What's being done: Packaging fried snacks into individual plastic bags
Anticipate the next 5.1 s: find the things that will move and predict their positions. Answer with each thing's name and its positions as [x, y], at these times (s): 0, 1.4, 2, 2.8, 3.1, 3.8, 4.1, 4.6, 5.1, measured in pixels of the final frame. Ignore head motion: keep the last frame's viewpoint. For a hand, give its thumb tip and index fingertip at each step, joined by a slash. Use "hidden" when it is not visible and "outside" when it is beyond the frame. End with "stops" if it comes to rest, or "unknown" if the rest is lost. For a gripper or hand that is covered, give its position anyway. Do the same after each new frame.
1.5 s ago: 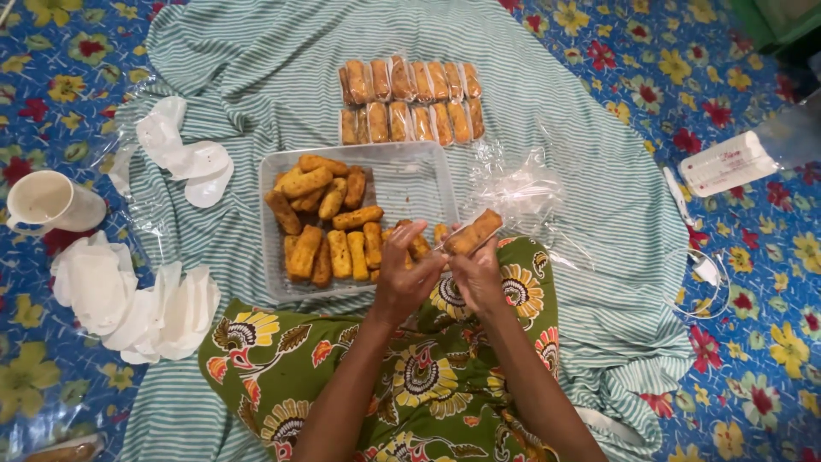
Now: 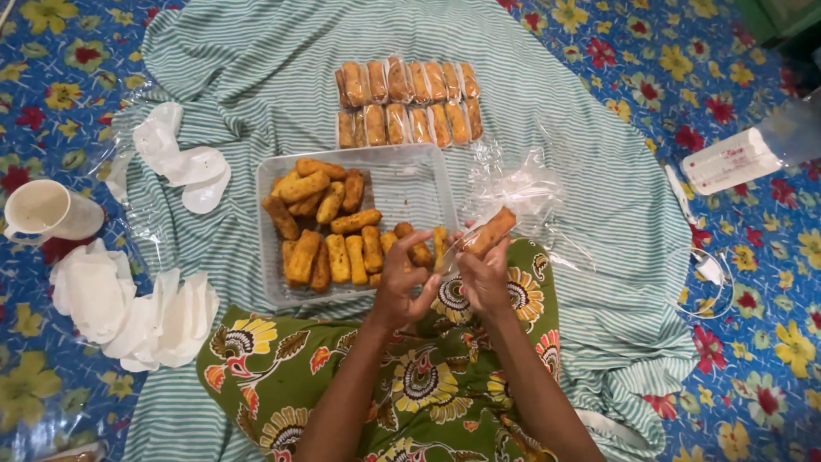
fried snack in a clear plastic bag with white paper liner: [489, 234] [462, 241] [480, 235] [477, 239] [482, 237] [485, 232] [480, 230] [478, 231] [486, 228]
left hand: [442, 276]/[428, 287] [422, 281]/[436, 251] [436, 278]/[451, 259] [436, 279]/[449, 260] [444, 286]/[444, 278] [445, 271]/[434, 259] [444, 263]/[443, 249] [447, 257]/[449, 258] [459, 274]/[444, 275]
right hand: [457, 258]/[492, 226] [437, 278]/[463, 230] [455, 262]/[481, 226] [453, 265]/[482, 230] [454, 267]/[485, 231] [454, 258]/[489, 226] [448, 260]/[482, 226] [449, 255]/[483, 224] [450, 251]/[486, 223]

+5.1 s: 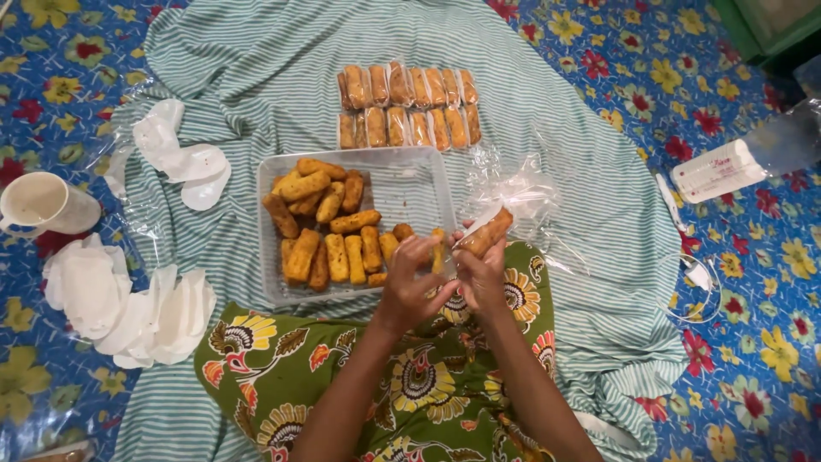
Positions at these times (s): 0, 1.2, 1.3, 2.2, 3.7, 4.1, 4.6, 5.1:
fried snack in a clear plastic bag with white paper liner: [485, 234] [481, 235] [473, 236] [489, 238] [474, 251] stops
left hand: [459, 278]/[444, 279] [448, 285]/[439, 273] [444, 278]/[440, 271] [426, 265]/[422, 261] [415, 262]/[413, 260] [411, 265]/[408, 265] [416, 267]/[417, 259] [417, 265]/[410, 276]
right hand: [450, 257]/[484, 230] [450, 261]/[483, 223] [444, 265]/[478, 222] [464, 262]/[492, 232] [454, 274]/[475, 238] stops

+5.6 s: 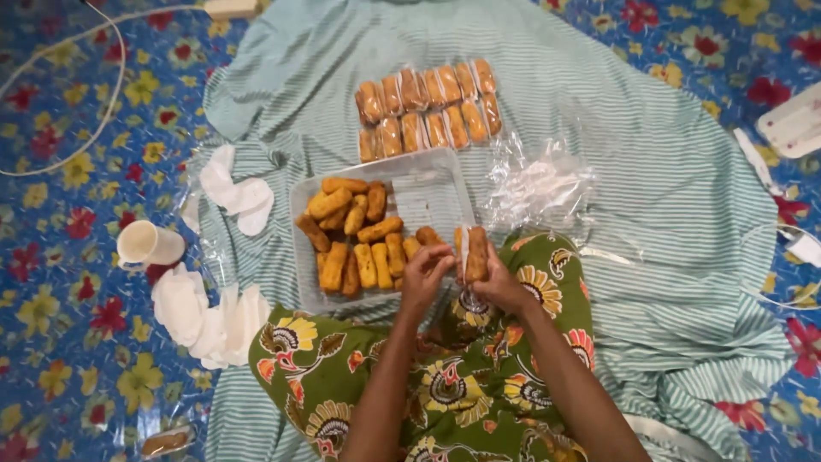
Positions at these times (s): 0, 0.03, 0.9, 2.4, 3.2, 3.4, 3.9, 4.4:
fried snack in a clear plastic bag with white paper liner: [475, 254] [475, 256] [456, 278] [453, 286] stops
left hand: [455, 261]/[452, 250] [456, 262]/[452, 250] [439, 253]/[438, 248] [423, 247]/[447, 254] [412, 250]/[444, 258] [416, 250]/[442, 262] [409, 248]/[436, 256] [420, 253]/[450, 263]
right hand: [469, 292]/[478, 236] [469, 294]/[478, 237] [462, 312]/[461, 251] [464, 318]/[454, 260] stops

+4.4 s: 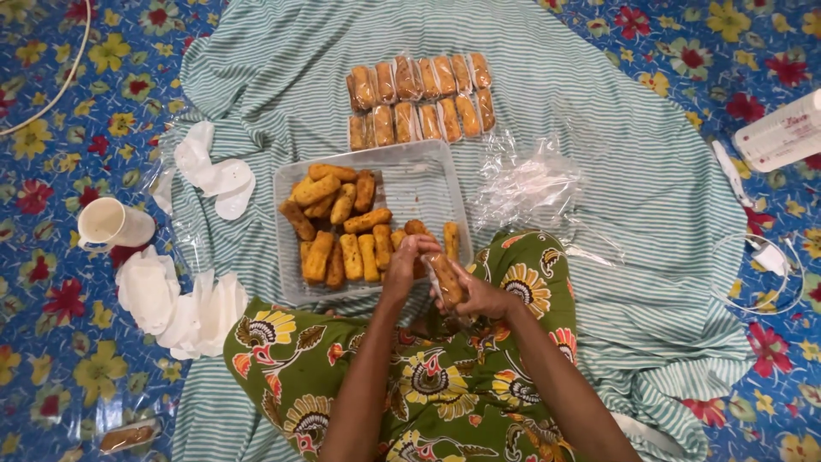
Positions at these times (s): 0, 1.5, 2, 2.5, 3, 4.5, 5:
left hand: [416, 241]/[444, 252] [415, 241]/[444, 247] [412, 240]/[441, 251] [408, 234]/[431, 238] [427, 250]/[434, 247] [427, 252]/[430, 247] [420, 248]/[426, 247]

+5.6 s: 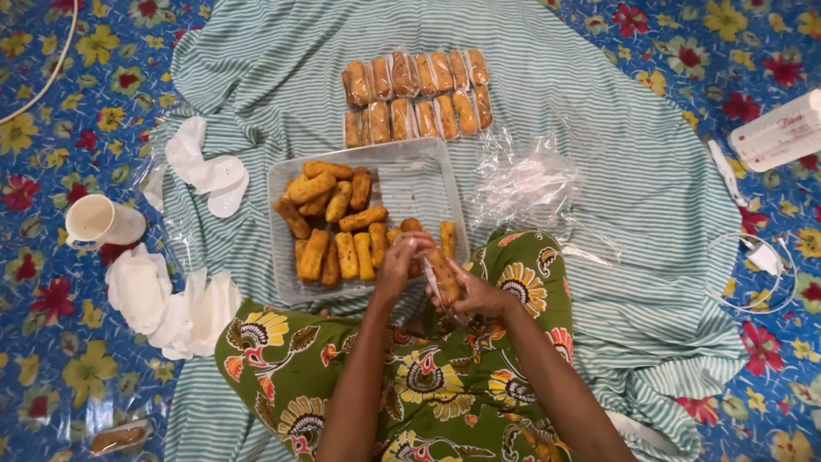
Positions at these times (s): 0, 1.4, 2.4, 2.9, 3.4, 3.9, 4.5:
fried snack in a clear plastic bag with white paper liner: [440, 276] [437, 275] [441, 278] [439, 275] [450, 205] [434, 209] [432, 225]
left hand: [417, 242]/[434, 244] [405, 236]/[428, 249] [415, 240]/[438, 248] [411, 237]/[435, 244] [418, 238]/[424, 237] [429, 258]/[423, 248] [419, 250]/[415, 254]
right hand: [450, 309]/[442, 248] [449, 309]/[439, 251] [451, 310]/[440, 252] [451, 311]/[440, 250] [437, 243]/[456, 190] [416, 246]/[432, 194] [434, 216]/[430, 205]

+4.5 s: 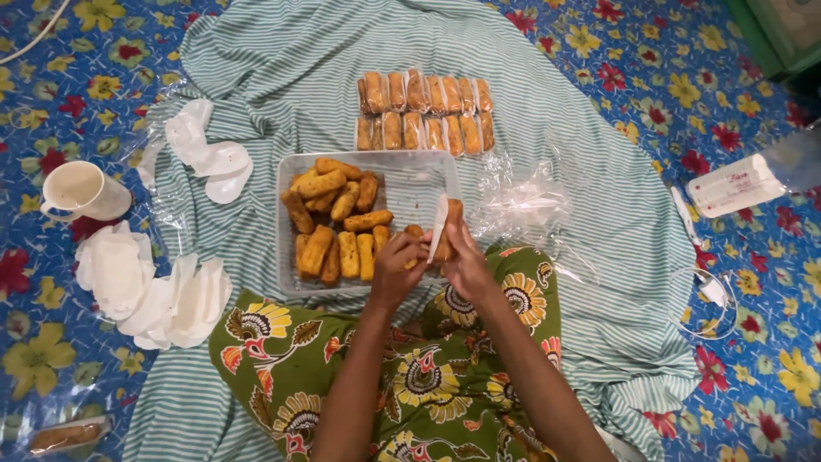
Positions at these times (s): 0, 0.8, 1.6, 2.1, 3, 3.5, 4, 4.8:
fried snack in a clear plastic bag with white paper liner: [446, 231] [442, 247] [447, 258] [449, 266] [441, 269] stops
left hand: [430, 255]/[428, 258] [430, 251]/[424, 258] [431, 246]/[421, 253] [425, 245]/[429, 229] [427, 246]/[432, 249] [430, 249]/[434, 250] stops
right hand: [451, 223]/[444, 213] [443, 240]/[437, 225] [443, 257]/[445, 240] [449, 269]/[446, 245] [440, 302]/[438, 255] stops

